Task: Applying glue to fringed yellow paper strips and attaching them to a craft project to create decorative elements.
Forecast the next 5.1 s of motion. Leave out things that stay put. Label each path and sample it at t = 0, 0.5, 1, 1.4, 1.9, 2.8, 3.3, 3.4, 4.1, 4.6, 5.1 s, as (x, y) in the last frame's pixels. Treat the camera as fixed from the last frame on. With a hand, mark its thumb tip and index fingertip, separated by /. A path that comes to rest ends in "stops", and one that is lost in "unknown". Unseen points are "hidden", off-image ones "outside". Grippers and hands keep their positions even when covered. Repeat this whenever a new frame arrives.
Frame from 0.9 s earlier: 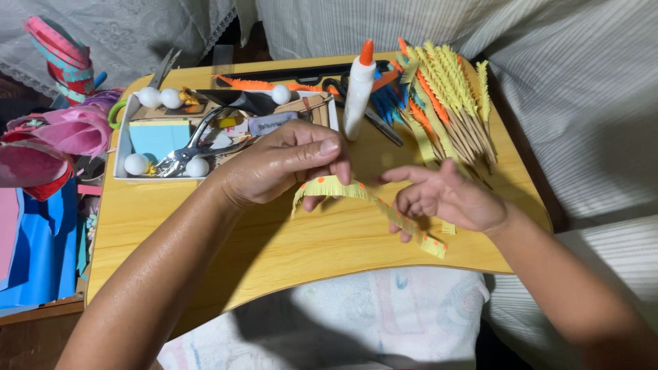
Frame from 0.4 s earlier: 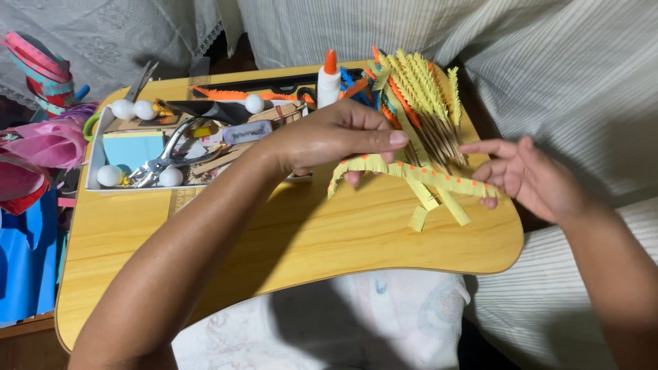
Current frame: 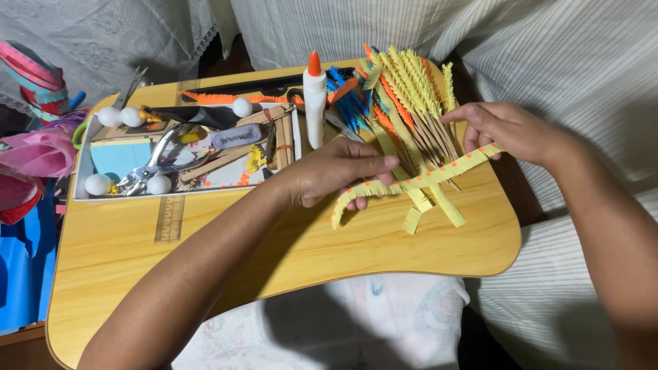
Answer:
yellow fringed paper strip with orange dots: (416, 182) (399, 220) (399, 210) (399, 219) (395, 214) stops
plain yellow fringed paper strip: (393, 156) (393, 156) (393, 156) (393, 156) (393, 156) (393, 156) (393, 156) (393, 156) (393, 156) (393, 156) (400, 177)
left hand: (396, 162)/(391, 185) (390, 217)/(384, 230) (376, 211)/(366, 224) (378, 223)/(335, 223) (327, 189)/(347, 188) (206, 202)/(208, 191) (193, 235)/(198, 197) (191, 237)/(199, 200) (231, 179)/(221, 196) (408, 143)/(376, 154) (379, 166)/(397, 147)
right hand: (468, 108)/(443, 123) (458, 173)/(435, 169) (471, 170)/(444, 151) (469, 180)/(446, 155) (486, 180)/(464, 154) (296, 194)/(284, 166) (293, 227)/(280, 194) (294, 230)/(277, 197) (417, 109)/(422, 108) (593, 64)/(595, 84) (608, 58)/(576, 74)

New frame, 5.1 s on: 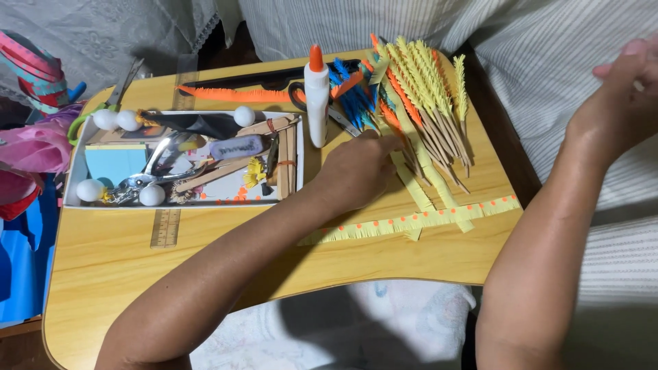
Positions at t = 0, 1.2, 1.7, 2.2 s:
plain yellow fringed paper strip: (406, 177) (395, 107) (248, 182) (218, 181)
left hand: (384, 165)/(404, 145) (407, 76)/(412, 67) (233, 179)/(253, 154) (202, 181)/(211, 164)
right hand: (637, 53)/(600, 70) (525, 61)/(502, 62) (454, 58)/(462, 58) (267, 156)/(272, 166)

